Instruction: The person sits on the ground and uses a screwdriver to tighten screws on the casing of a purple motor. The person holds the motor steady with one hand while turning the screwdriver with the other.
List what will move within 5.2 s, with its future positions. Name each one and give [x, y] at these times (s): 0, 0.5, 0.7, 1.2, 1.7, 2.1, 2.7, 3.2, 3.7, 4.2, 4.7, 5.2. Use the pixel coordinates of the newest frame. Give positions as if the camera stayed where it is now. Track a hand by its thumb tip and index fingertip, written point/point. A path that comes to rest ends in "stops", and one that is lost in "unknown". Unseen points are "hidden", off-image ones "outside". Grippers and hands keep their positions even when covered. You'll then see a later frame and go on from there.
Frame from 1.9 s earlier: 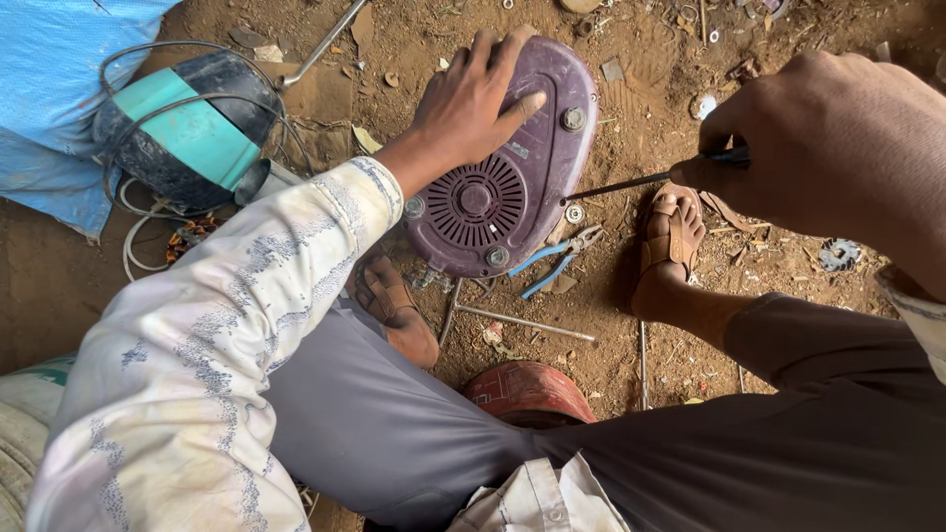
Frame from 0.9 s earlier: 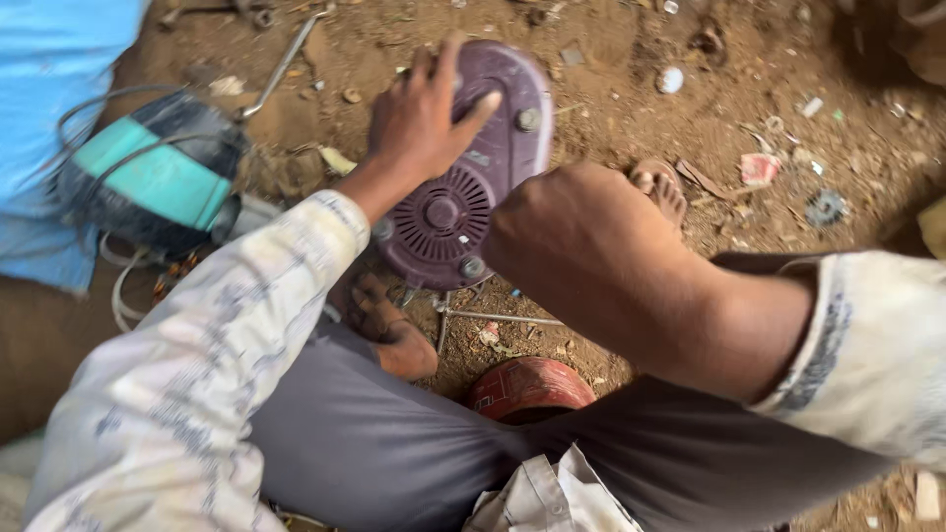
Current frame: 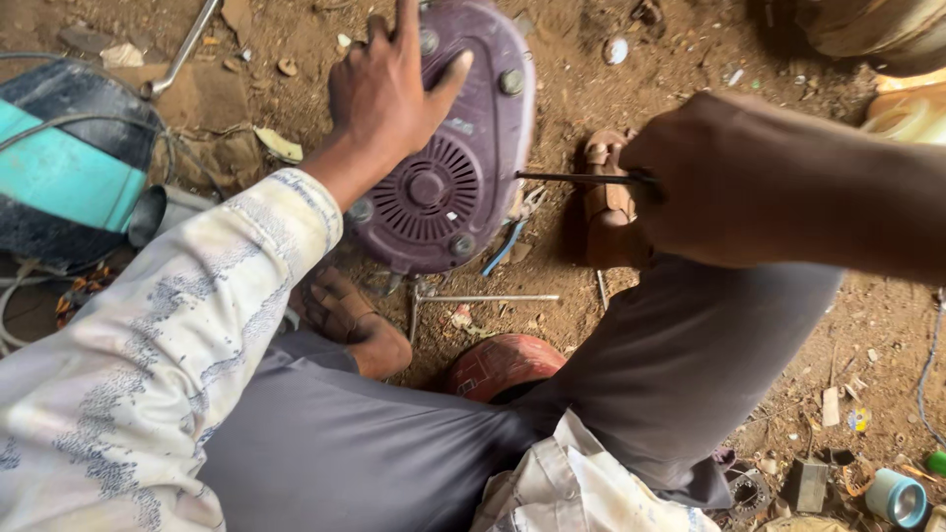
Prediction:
purple motor casing: [446, 139] [454, 142] [456, 137] [464, 138] [462, 130] [467, 128] [476, 126] [481, 131] [457, 121] [467, 101] [448, 113] [438, 111]
black screwdriver: [615, 179] [603, 167] [612, 155] [606, 159] [580, 159] [613, 154] [623, 153] [594, 161] [607, 169] [612, 148] [553, 152] [554, 143]
left hand: [464, 62]/outside [469, 61]/[414, 25] [471, 60]/[420, 39] [475, 59]/[429, 47] [467, 58]/outside [459, 69]/[407, 5] [466, 67]/[419, 10] [475, 76]/[437, 22] [455, 51]/[421, 33] [458, 26]/[421, 5] [434, 36]/[400, 22] [426, 39]/[395, 37]
right hand: [636, 204]/[657, 201] [648, 185]/[661, 178] [654, 171]/[640, 162] [678, 172]/[685, 156] [649, 184]/[638, 157] [645, 156]/[632, 139] [654, 156]/[658, 161] [647, 168]/[642, 140] [630, 181]/[648, 200] [635, 159]/[650, 183] [604, 179]/[581, 160] [616, 183]/[625, 168]

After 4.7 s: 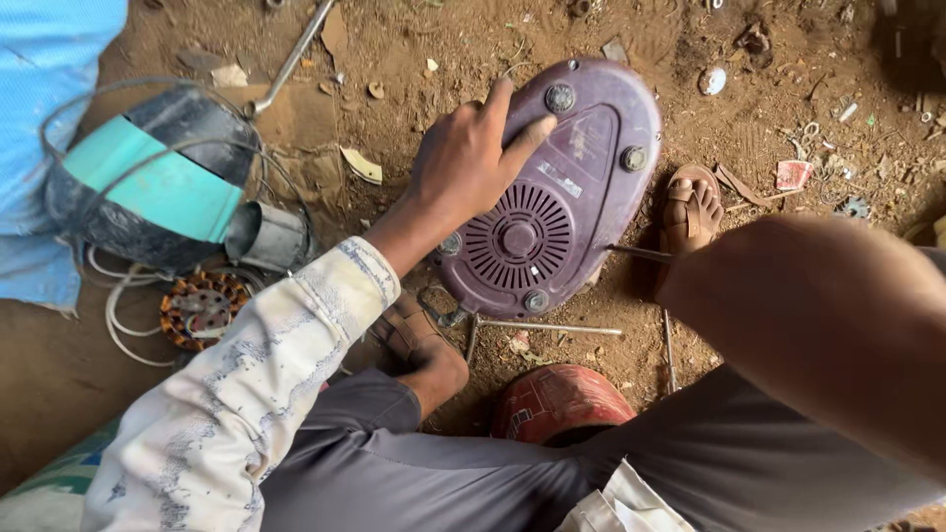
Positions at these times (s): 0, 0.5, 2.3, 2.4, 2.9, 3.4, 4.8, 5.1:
purple motor casing: [547, 189] [535, 184] hidden [536, 191] [523, 188] [514, 174] [505, 160] [504, 160]
black screwdriver: [659, 257] [665, 255] [657, 270] [631, 269] hidden hidden hidden hidden
right hand: [714, 297]/[688, 269] [729, 309]/[740, 290] [706, 314]/[728, 319] [709, 324]/[727, 326] [676, 300]/[698, 307] [657, 297]/[677, 297] [683, 315]/[681, 269] [704, 342]/[705, 270]

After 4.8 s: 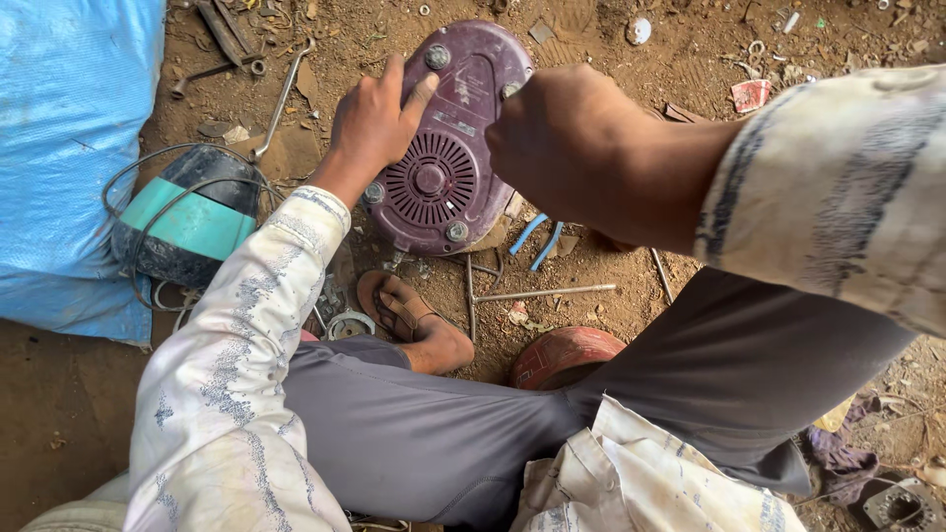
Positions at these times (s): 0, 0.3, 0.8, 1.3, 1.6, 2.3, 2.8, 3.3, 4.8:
black screwdriver: hidden hidden hidden hidden [531, 157] [524, 170] [519, 180] hidden hidden
left hand: [432, 81]/[400, 57] [431, 81]/[401, 65] [435, 85]/[400, 60] [435, 87]/[403, 64] [436, 88]/[406, 72] [417, 66]/[405, 82] [419, 68]/[404, 77] [420, 70]/[408, 82] [428, 67]/[413, 64]
right hand: [592, 208]/[570, 164] [611, 225]/[583, 154] [587, 207]/[585, 175] [562, 181]/[570, 168] [581, 132]/[586, 87] [553, 214]/[575, 183] [607, 197]/[608, 179] [558, 186]/[576, 170] [505, 222]/[506, 216]

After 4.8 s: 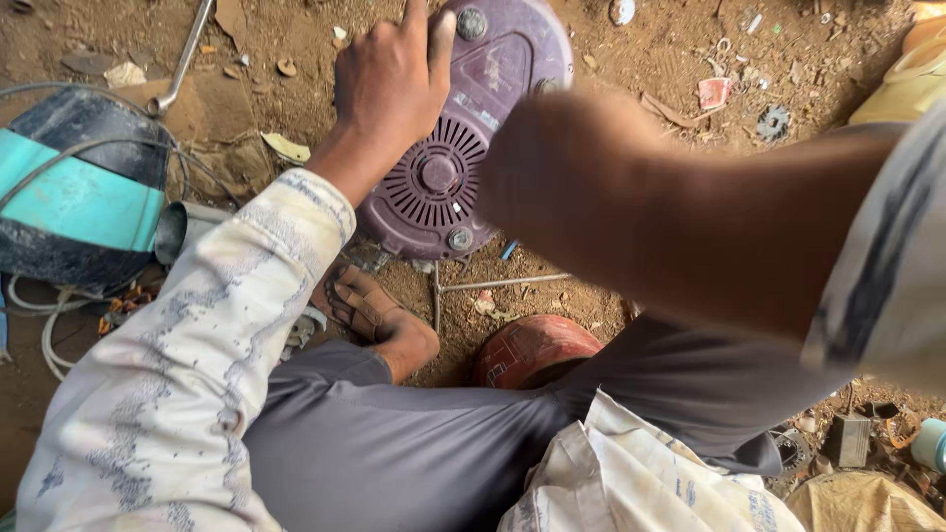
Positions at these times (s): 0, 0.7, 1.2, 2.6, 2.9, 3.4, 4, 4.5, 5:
purple motor casing: [461, 126] [459, 121] [461, 119] [452, 120] [445, 115] stops
black screwdriver: hidden [553, 178] [582, 173] [532, 177] [532, 172] [534, 164] hidden hidden hidden
left hand: [448, 20]/[423, 14] [441, 15]/[417, 16] [440, 13]/[416, 29] [427, 14]/[408, 39] [427, 10]/[405, 23] [421, 9]/[401, 23] [417, 12]/[398, 33] stops
right hand: [566, 212]/[564, 205] [608, 212]/[658, 216] [597, 193]/[659, 197] [591, 206]/[616, 201] [587, 188]/[611, 184] [598, 234]/[642, 189] [584, 193]/[602, 189] [560, 189]/[579, 168] [606, 202]/[644, 174]

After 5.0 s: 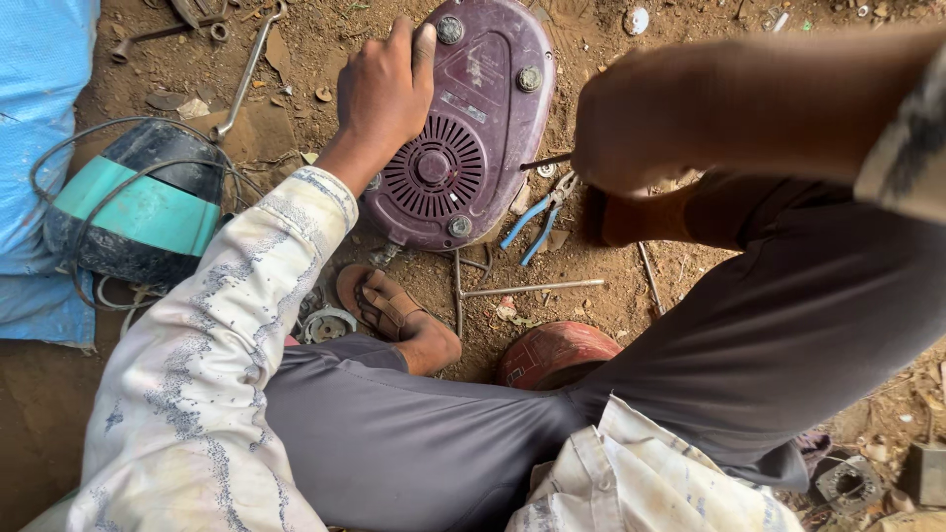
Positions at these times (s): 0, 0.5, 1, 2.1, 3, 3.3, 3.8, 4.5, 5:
purple motor casing: [457, 124] [491, 145] [503, 146] hidden [481, 126] stops
black screwdriver: hidden hidden [577, 215] [543, 191] [581, 184] [579, 184] [577, 183] [575, 182] [559, 181]
left hand: [430, 29]/[412, 47] [475, 55]/[454, 46] [504, 53]/[484, 36] unknown
right hand: [606, 196]/[642, 168] [623, 202]/[626, 186] [635, 247]/[652, 260] [606, 230]/[660, 198] [622, 204]/[668, 220] [603, 212]/[621, 209] [604, 221]/[622, 223] [598, 217]/[655, 210] [596, 201]/[611, 208]

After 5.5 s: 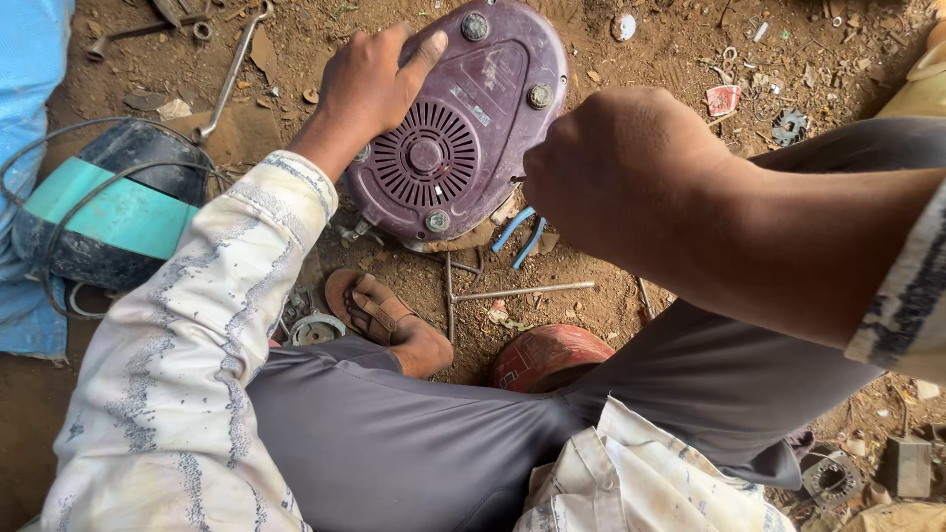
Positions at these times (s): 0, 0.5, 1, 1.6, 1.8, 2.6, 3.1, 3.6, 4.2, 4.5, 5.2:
black screwdriver: [519, 179] [533, 180] [536, 177] [564, 164] [548, 180] [552, 172] [565, 163] [549, 173] [547, 185] [541, 203] [537, 168]
left hand: [441, 44]/[409, 66] [444, 45]/[410, 55] [443, 42]/[412, 56] [445, 41]/[411, 54] [443, 41]/[413, 46] [439, 36]/[413, 29] [438, 39]/[418, 29] [439, 37]/[419, 29] [439, 37]/[421, 32] [440, 39]/[418, 31] [438, 37]/[411, 61]
right hand: [583, 211]/[613, 197] [587, 212]/[624, 204] [577, 228]/[626, 186] [582, 162]/[619, 146] [586, 200]/[611, 191] [588, 206]/[644, 189] [627, 184]/[667, 179] [628, 183]/[660, 185] [599, 224]/[620, 228] [585, 285]/[609, 289] [563, 155]/[590, 162]

